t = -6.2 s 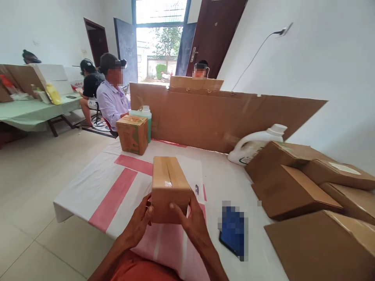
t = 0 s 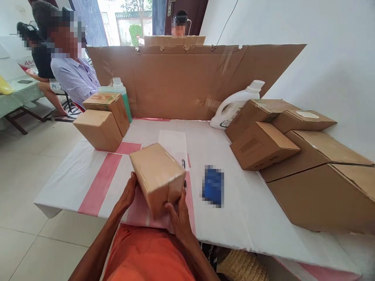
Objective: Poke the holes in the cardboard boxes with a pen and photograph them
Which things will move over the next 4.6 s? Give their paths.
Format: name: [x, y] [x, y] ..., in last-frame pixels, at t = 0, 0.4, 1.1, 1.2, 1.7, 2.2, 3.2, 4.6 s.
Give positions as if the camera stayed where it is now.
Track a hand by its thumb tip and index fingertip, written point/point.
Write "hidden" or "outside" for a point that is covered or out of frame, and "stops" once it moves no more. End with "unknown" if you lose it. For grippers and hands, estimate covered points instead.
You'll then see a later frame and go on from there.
cardboard box with corner hole: [158, 180] [151, 165] [154, 163] [152, 160] [148, 162] [155, 168] [161, 216] [162, 210]
black and clear pen: [185, 173] [185, 173] [185, 173] [185, 173] [185, 173] [185, 173] hidden [214, 165]
right hand: [165, 199]/[174, 181] [171, 176]/[176, 160] [176, 168]/[186, 158] [176, 165]/[184, 156] [173, 157]/[181, 141] [185, 157]/[180, 141] [179, 191]/[179, 166] [201, 160]/[201, 169]

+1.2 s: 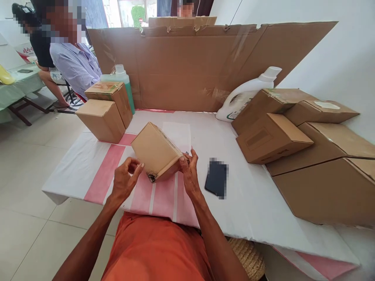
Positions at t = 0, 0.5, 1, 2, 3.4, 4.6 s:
cardboard box with corner hole: [156, 152] [152, 154] [159, 159] [165, 206] [166, 200] [168, 205]
black and clear pen: [187, 155] [187, 155] [187, 155] hidden [225, 157] hidden
left hand: [147, 165]/[141, 164] [169, 176]/[185, 150] [155, 145]/[150, 123] [173, 181]/[163, 172] [178, 187]/[171, 165] [183, 189]/[174, 167]
right hand: [180, 157]/[188, 149] [178, 148]/[186, 133] [191, 148]/[185, 133] [185, 182]/[184, 157] [207, 152]/[207, 161] [211, 189]/[205, 191]

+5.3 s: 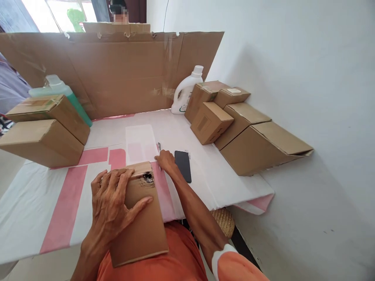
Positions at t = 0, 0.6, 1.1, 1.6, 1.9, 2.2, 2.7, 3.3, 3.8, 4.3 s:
cardboard box with corner hole: [139, 216] [137, 225] [133, 216] [127, 241] [124, 251] [133, 238] [133, 231] [131, 209] [118, 187] [64, 181]
black smartphone: [183, 166] [185, 165] [180, 173] [156, 214] [154, 217] [166, 201] [179, 171] stops
left hand: [147, 191]/[133, 172] [147, 189]/[131, 172] [147, 187]/[132, 170] [138, 196]/[129, 181] [133, 205]/[135, 184] [143, 201]/[132, 181] [142, 197]/[129, 176] [98, 191]/[102, 178] [74, 207]/[95, 184] [72, 200]/[58, 198]
right hand: [154, 157]/[158, 155] [177, 174]/[189, 172] [178, 178]/[174, 174] [166, 226]/[146, 223] [168, 234]/[145, 231] [176, 204]/[159, 210] [179, 167]/[182, 179] [157, 235]/[150, 192] [151, 170]/[137, 165] [93, 200]/[97, 171]

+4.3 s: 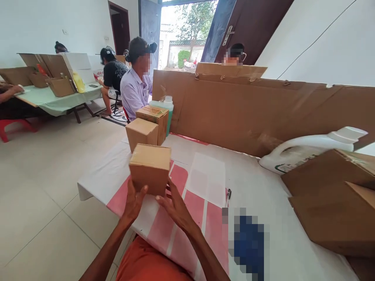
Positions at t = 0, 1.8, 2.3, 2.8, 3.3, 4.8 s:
cardboard box with corner hole: [151, 168] hidden [132, 145] stops
cardboard box with loose flap and hole: hidden outside [250, 201] [199, 186] [213, 195] [203, 192]
left hand: [140, 182]/[130, 172] outside [235, 243]/[222, 201] [167, 180]/[166, 166] [169, 192]/[176, 188] [187, 187]/[184, 174]

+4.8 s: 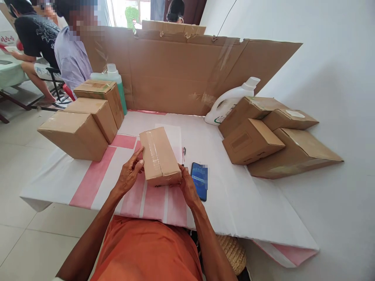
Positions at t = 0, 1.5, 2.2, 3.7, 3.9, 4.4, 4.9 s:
cardboard box with loose flap and hole: [160, 157] [167, 163] [168, 205] [166, 200] [169, 201] [176, 211] [180, 211]
black and clear pen: [183, 155] [183, 155] [183, 155] hidden [237, 175] [256, 220] [266, 228]
left hand: [144, 158]/[144, 147] [149, 158]/[139, 134] [168, 181]/[167, 168] [155, 165]/[162, 161] [158, 166]/[164, 161] [168, 175]/[174, 174] [169, 177]/[179, 176]

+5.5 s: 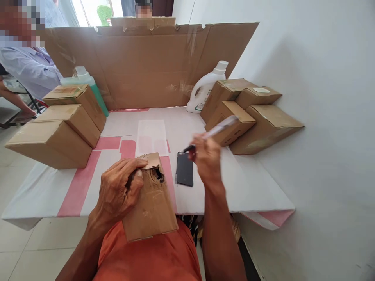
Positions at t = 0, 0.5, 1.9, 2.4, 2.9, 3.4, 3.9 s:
cardboard box with loose flap and hole: [149, 199] [152, 198] [136, 214] [145, 203] [145, 196] [141, 161] [141, 164]
black and clear pen: [210, 134] [168, 148] stops
black smartphone: [185, 169] [185, 169] hidden [187, 198] [195, 164] [192, 165] [191, 164]
left hand: [137, 169]/[147, 166] [138, 169]/[147, 165] [140, 172]/[135, 187] [142, 168]/[147, 174] [133, 161]/[142, 160] [126, 138]/[131, 138] [117, 158]/[131, 156]

